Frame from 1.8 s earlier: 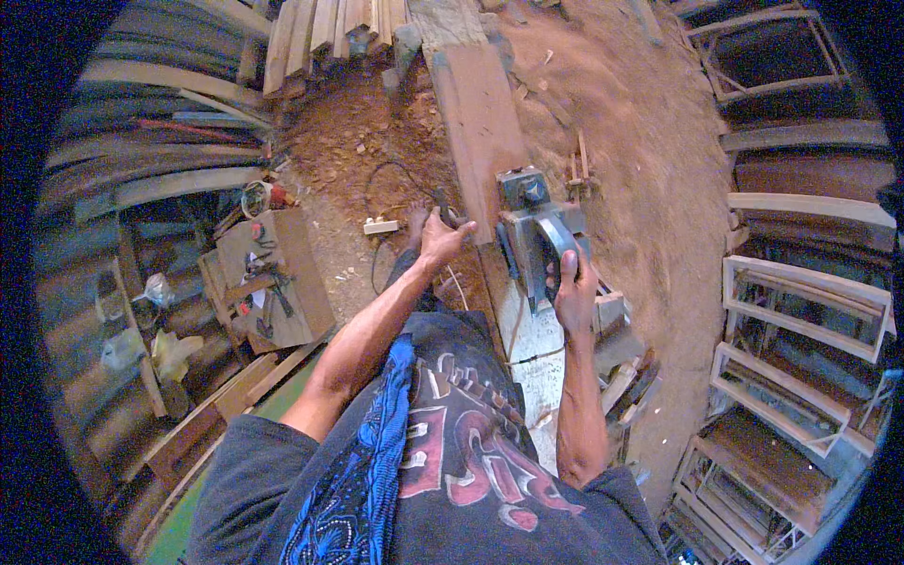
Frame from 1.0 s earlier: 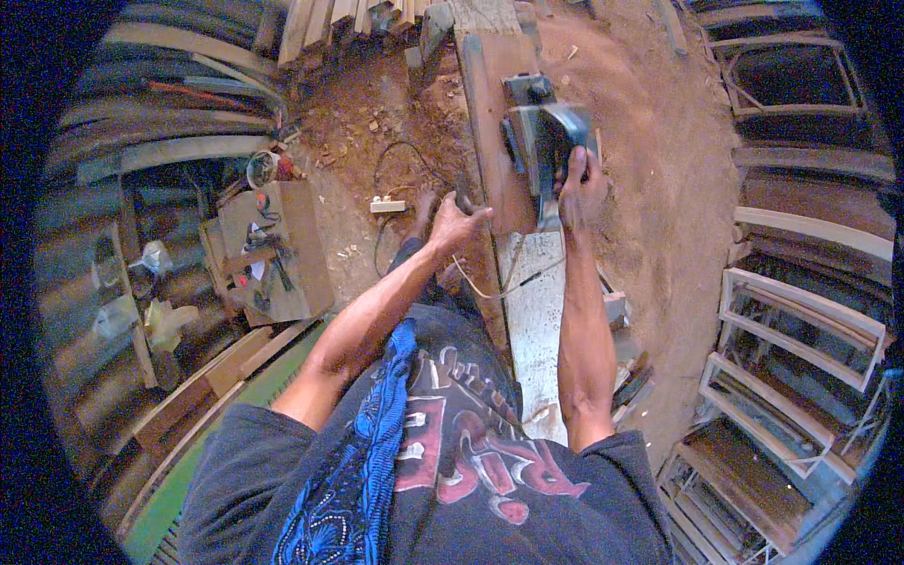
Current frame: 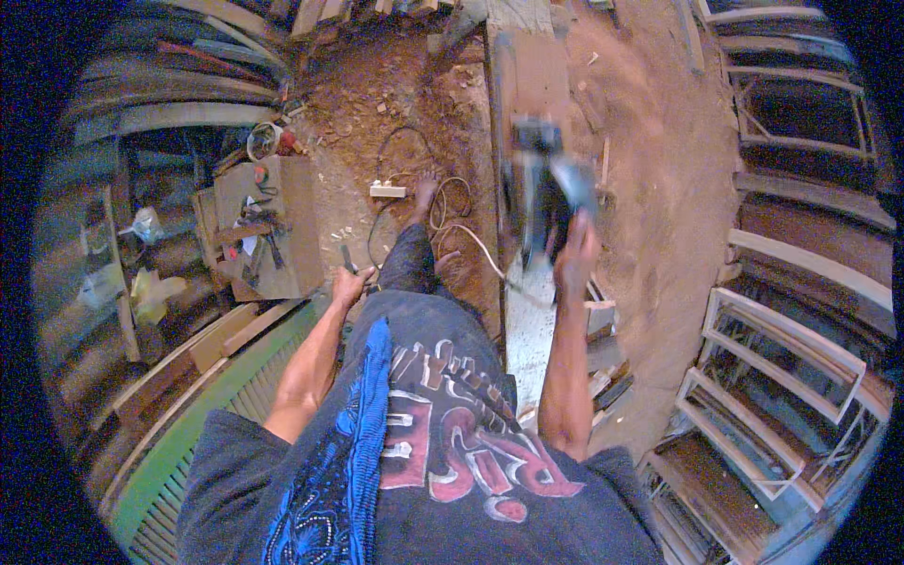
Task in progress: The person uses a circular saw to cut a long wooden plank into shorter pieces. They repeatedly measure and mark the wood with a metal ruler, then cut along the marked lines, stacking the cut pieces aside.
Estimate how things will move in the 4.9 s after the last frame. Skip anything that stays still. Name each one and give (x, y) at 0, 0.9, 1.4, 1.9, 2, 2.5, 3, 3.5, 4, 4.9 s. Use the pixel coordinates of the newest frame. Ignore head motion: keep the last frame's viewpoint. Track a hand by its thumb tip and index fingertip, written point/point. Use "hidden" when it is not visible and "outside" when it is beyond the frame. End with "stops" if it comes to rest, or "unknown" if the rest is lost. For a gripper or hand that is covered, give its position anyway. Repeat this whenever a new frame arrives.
electric hand planer: (544, 191) (553, 52) (549, 223) (544, 50) (548, 38) (551, 263) (574, 154) (581, 73) (574, 335) (555, 355)
short wide wooden plank: (534, 99) (534, 99) (534, 99) (534, 99) (534, 99) (534, 99) (534, 99) (534, 99) (534, 99) (545, 140)
metal try square ruler: (349, 260) (346, 276) (354, 261) (350, 266) (348, 266) (355, 254) (346, 257) (347, 247) (419, 197) (471, 172)
left hand: (374, 268)/(358, 281) (367, 279)/(356, 289) (381, 266)/(371, 275) (375, 266)/(365, 272) (372, 267)/(363, 273) (379, 262)/(371, 269) (369, 262)/(363, 276) (369, 251)/(367, 259) (443, 210)/(422, 201) (508, 191)/(505, 202)
right hand: (575, 216)/(560, 220) (589, 51)/(577, 74) (576, 272)/(556, 278) (573, 53)/(563, 71) (571, 41)/(559, 60) (561, 314)/(553, 305) (598, 182)/(584, 196) (614, 81)/(598, 99) (597, 347)/(577, 355) (565, 352)/(553, 361)

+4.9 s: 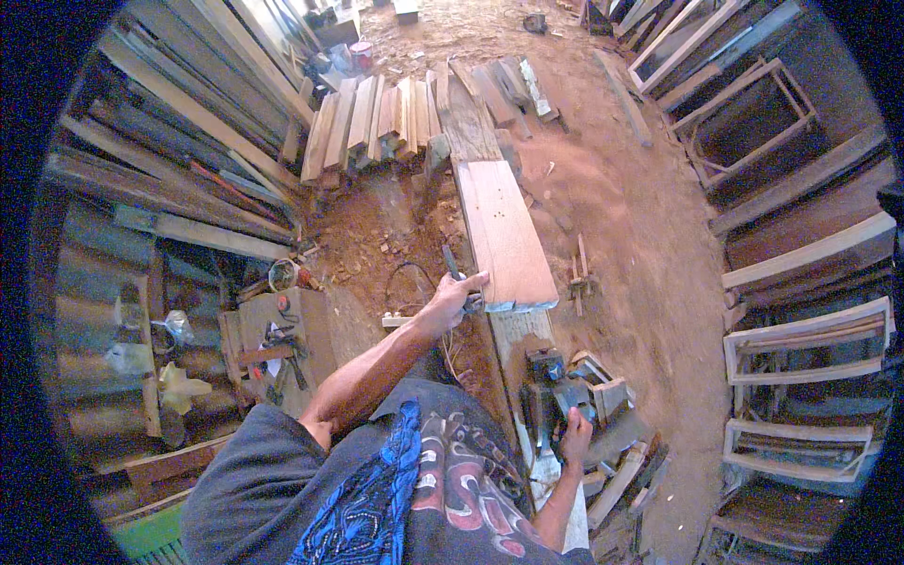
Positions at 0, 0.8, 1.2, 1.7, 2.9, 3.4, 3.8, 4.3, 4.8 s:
electric hand planer: (557, 403) (553, 414) (552, 415) (581, 395) hidden hidden hidden hidden hidden
short wide wooden plank: (504, 233) (509, 199) (509, 201) (500, 234) (517, 254) (508, 259) (510, 261) (513, 261) (515, 246)
metal try square ruler: (452, 264) (440, 226) (440, 225) (431, 256) (357, 330) (361, 332) (357, 361) (357, 373) (417, 296)
left hand: (482, 273)/(482, 283) (463, 198)/(473, 206) (460, 195)/(472, 201) (465, 259)/(471, 266) (383, 329)/(379, 339) (387, 334)/(381, 342) (384, 365)/(377, 369) (382, 379)/(376, 385) (443, 297)/(431, 300)
right hand: (571, 408)/(564, 422) (569, 424)/(559, 441) (570, 421)/(570, 425) (557, 251)/(506, 230) (498, 301)/(510, 264) (487, 306)/(506, 266) (496, 323)/(530, 284) (500, 324)/(533, 282) (556, 292)/(530, 282)

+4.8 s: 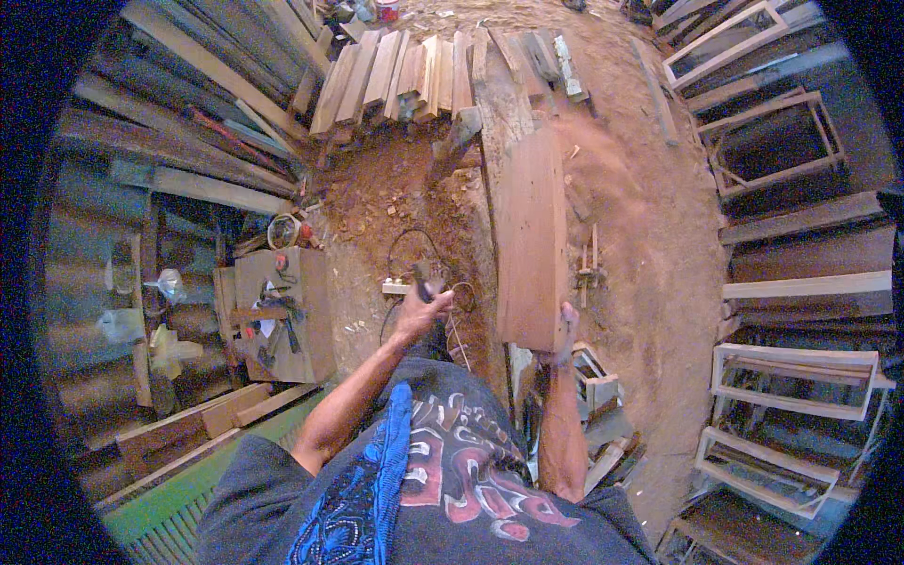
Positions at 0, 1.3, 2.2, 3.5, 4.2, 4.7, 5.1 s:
electric hand planer: hidden (552, 421) (545, 239) (536, 231) (528, 247) (520, 224) (517, 209)
metal try square ruler: (422, 284) (475, 104) (518, 151) (539, 159) (531, 163) (524, 155) (521, 158)
left hand: (451, 289)/(438, 289) (409, 135)/(414, 119) (478, 146)/(482, 141) (516, 215)/(523, 197) (489, 190)/(499, 169) (487, 155)/(491, 146) (480, 165)/(484, 155)
right hand: (572, 303)/(546, 285) (558, 445)/(561, 445) (570, 263)/(559, 280) (542, 257)/(535, 264) (551, 272)/(535, 293) (540, 245)/(532, 262) (541, 235)/(529, 253)

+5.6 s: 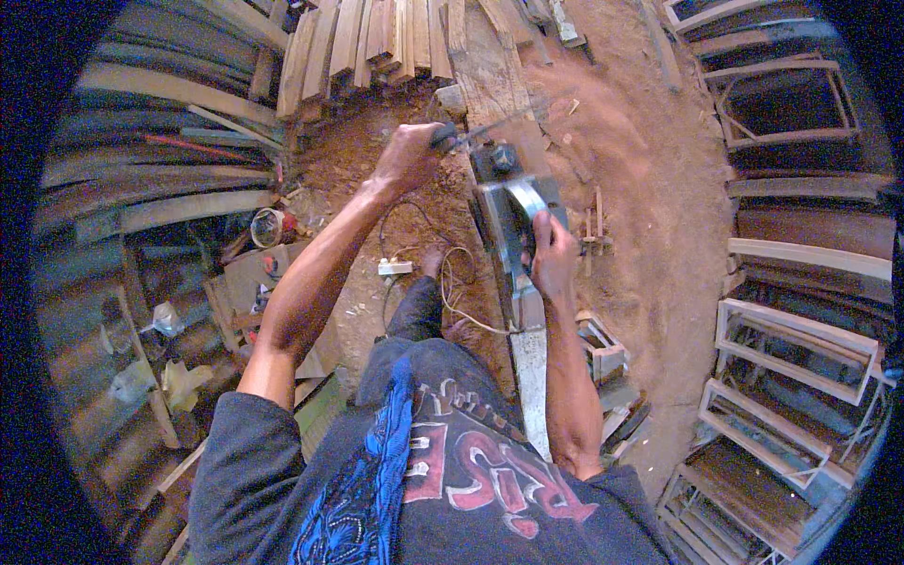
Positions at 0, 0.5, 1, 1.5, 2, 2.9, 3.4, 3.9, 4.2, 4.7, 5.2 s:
electric hand planer: (514, 212) (510, 121) (553, 201) (577, 361) (571, 342) (545, 216) (564, 374) (557, 378) (554, 368) (542, 325) (501, 212)
metal try square ruler: (483, 129) (463, 71) (509, 123) (537, 255) (536, 262) (480, 231) (540, 294) (535, 289) (536, 290) (399, 258) (373, 297)
left hand: (449, 145)/(447, 138) (418, 103)/(407, 103) (462, 151)/(459, 145) (491, 274)/(499, 256) (485, 275)/(493, 264) (440, 271)/(432, 258) (497, 311)/(499, 298) (486, 305)/(492, 295) (486, 305)/(495, 295) (370, 311)/(364, 308) (357, 339)/(351, 341)
right hand: (539, 211)/(527, 222) (526, 95)/(524, 114) (581, 193)/(568, 209) (599, 383)/(584, 389) (595, 346)/(581, 354) (574, 182)/(560, 203) (588, 387)/(576, 396) (574, 390)/(560, 396) (573, 378)/(560, 387) (567, 327)/(553, 334) (522, 186)/(514, 198)

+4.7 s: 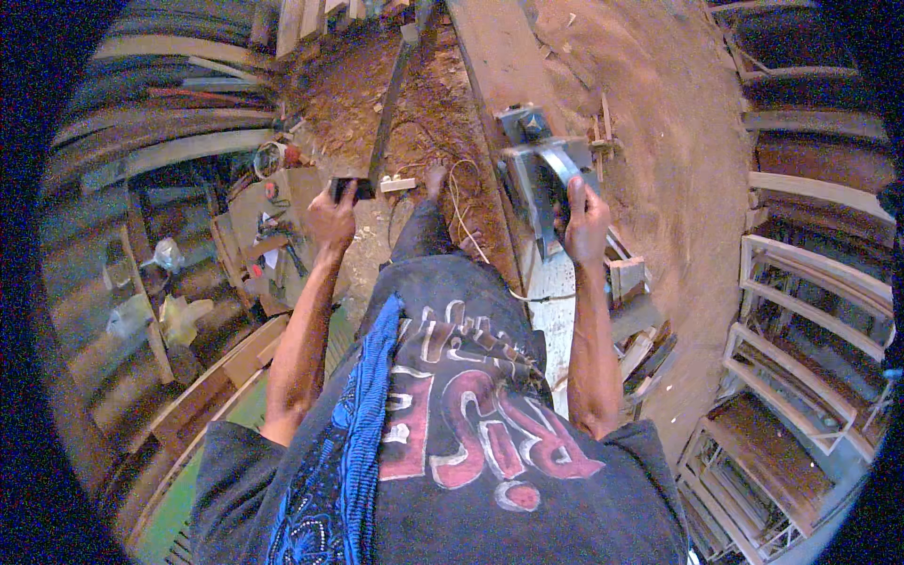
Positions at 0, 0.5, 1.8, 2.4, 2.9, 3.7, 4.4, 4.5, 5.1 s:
electric hand planer: (540, 172) (485, 65) (569, 194) (571, 269) (570, 273) (582, 275) (582, 275) (582, 275) (584, 266)
metal try square ruler: (384, 127) (363, 181) (370, 252) (373, 217) (364, 214) (681, 382) (586, 413) stops
left hand: (353, 183)/(349, 185) (344, 225)/(339, 232) (357, 281)/(346, 285) (358, 243)/(348, 240) (357, 241)/(352, 237) (548, 262)/(560, 236) (537, 97)/(477, 73) (547, 97)/(484, 77) (484, 114)/(518, 69)
right hand: (570, 178)/(556, 196) (502, 32)/(500, 57) (606, 209)/(589, 224) (600, 294)/(592, 301) (589, 296)/(581, 309) (647, 387)/(643, 373) (569, 398)/(568, 407) (571, 402)/(571, 410) (610, 324)/(611, 323)

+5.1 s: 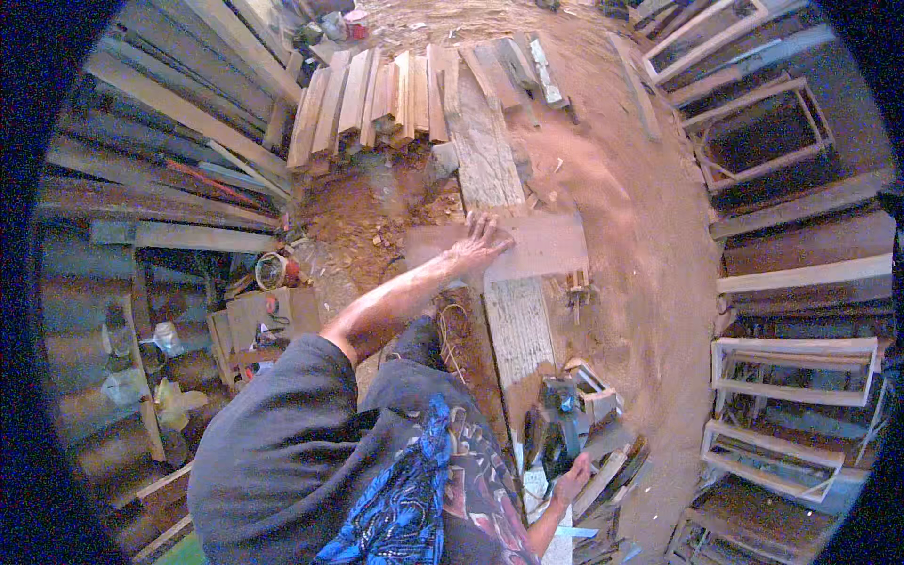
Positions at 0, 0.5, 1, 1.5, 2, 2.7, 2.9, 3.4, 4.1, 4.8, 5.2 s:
electric hand planer: (559, 424) (551, 421) (560, 424) (567, 417) (558, 436) (419, 499) (396, 477) (358, 420) (356, 427) hidden hidden
short wide wooden plank: (497, 247) (487, 221) (476, 189) (483, 201) stops
circular saw: hidden hidden hidden hidden (427, 464) (427, 464) (427, 464) (427, 464) (427, 464) (427, 468) (388, 473)
left hand: (479, 283)/(512, 241) (502, 230)/(523, 232) (482, 191)/(508, 195) (451, 203)/(480, 192) (324, 361)/(325, 343) (521, 401)/(541, 399) (538, 426)/(556, 421) (549, 407)/(570, 398) (556, 425)/(576, 408) (541, 428)/(561, 409) (517, 436)/(540, 430)
right hand: (582, 458)/(584, 456) (587, 451)/(576, 445) (585, 454)/(581, 445) (573, 440)/(560, 445) (566, 414)/(557, 413) (425, 491)/(410, 487) (404, 471)/(394, 468) (363, 427)/(361, 427) (365, 414)/(367, 421) (424, 465)/(422, 465) (392, 482)/(390, 478)

